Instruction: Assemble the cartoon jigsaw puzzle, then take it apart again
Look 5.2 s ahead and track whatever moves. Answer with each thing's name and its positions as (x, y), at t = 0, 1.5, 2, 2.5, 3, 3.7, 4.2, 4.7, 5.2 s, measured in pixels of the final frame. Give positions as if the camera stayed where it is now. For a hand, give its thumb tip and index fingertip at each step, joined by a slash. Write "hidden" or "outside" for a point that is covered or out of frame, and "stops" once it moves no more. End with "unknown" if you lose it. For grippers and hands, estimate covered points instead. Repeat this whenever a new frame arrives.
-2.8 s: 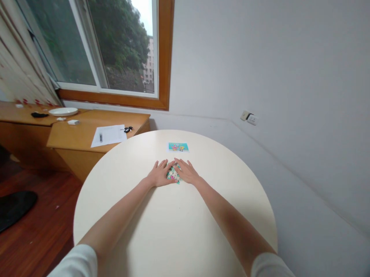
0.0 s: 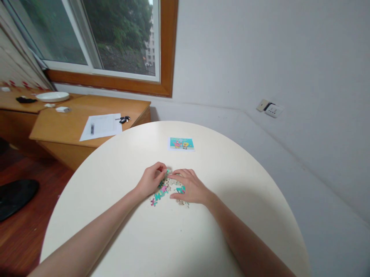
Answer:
pile of jigsaw pieces: (171, 189) (176, 197) (176, 217) (184, 225) (185, 226) (183, 229) (176, 224) stops
teal patterned jigsaw piece: hidden hidden hidden hidden hidden hidden hidden (183, 188) (178, 181)
left hand: (166, 171)/(166, 172) (172, 176)/(175, 179) (178, 186)/(183, 180) (194, 233)/(202, 211) (195, 238)/(206, 214) (196, 231)/(205, 212) (179, 198)/(189, 197) (179, 193)/(187, 191) (173, 181)/(179, 184)
right hand: (171, 195)/(168, 177) (176, 181)/(167, 178) (178, 208)/(168, 209) (199, 161)/(198, 161) (198, 162)/(196, 161) stops

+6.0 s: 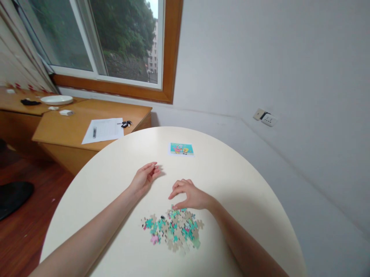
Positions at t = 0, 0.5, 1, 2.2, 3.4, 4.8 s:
teal patterned jigsaw piece: (158, 168) (151, 171) (153, 171) (165, 183) (169, 183) (172, 185)
multicolored jigsaw piece: (174, 208) (173, 200) (170, 198) (176, 181) stops
left hand: (154, 166)/(156, 163) (149, 164)/(156, 161) (151, 166)/(159, 162) (168, 178)/(174, 178) (173, 177)/(169, 179) (176, 184)/(174, 177)
right hand: (172, 211)/(169, 201) (170, 204)/(168, 198) (171, 200)/(171, 199) (174, 181)/(177, 179) (174, 183)/(175, 180) (175, 184)/(175, 182)

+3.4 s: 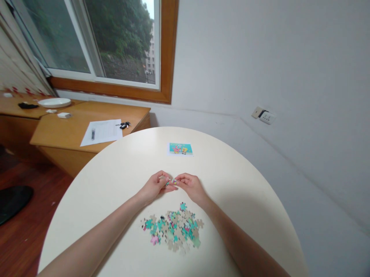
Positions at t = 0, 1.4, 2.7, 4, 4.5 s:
teal patterned jigsaw piece: (169, 183) (172, 185) (171, 184) (182, 175) (182, 177)
multicolored jigsaw piece: (175, 181) (175, 182) (173, 183) (185, 174) (185, 177)
right hand: (174, 182)/(175, 180) (174, 183)/(174, 181) (173, 183)/(172, 182) (183, 176)/(183, 175) (186, 177)/(184, 177)

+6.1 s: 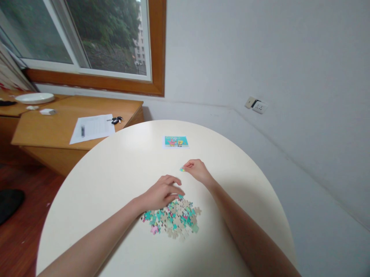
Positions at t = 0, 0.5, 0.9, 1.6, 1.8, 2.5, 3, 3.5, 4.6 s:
teal jigsaw piece: (180, 197) (180, 196) (179, 192) (169, 171) (169, 171) (164, 168) (162, 167) (154, 167) hidden
left hand: (180, 197)/(185, 197) (179, 196)/(185, 196) (179, 192)/(184, 193) (169, 172)/(170, 172) (169, 174)/(169, 171) (166, 170)/(167, 165) (166, 168)/(166, 165) (155, 164)/(157, 162) (157, 169)/(157, 172)
right hand: (183, 168)/(183, 169) (183, 168)/(184, 162) (185, 166)/(186, 162) (192, 159)/(192, 159) (192, 159)/(192, 159) (189, 162)/(189, 162) stops

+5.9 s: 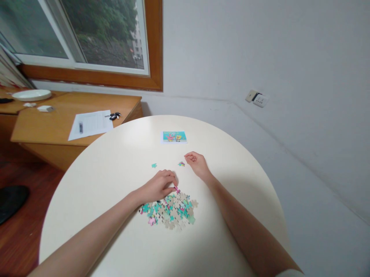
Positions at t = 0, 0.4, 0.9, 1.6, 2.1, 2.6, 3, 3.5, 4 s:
pink jigsaw piece: (177, 190) (176, 183) (175, 183) (168, 173) (168, 172) (168, 172) (168, 172) (169, 171) (170, 169)
left hand: (177, 189)/(177, 189) (171, 180)/(173, 184) (176, 184)/(175, 184) (164, 173)/(167, 175) (164, 172)/(166, 175) (167, 173)/(168, 174) (167, 173)/(168, 174) (166, 173)/(168, 174) (168, 170)/(168, 175)
right hand: (185, 158)/(184, 158) (185, 158)/(184, 158) (184, 159)/(183, 159) (170, 176)/(166, 172) (169, 175)/(168, 173) (168, 173)/(169, 172) (169, 172)/(170, 172) (169, 173)/(169, 171) (171, 168)/(172, 170)

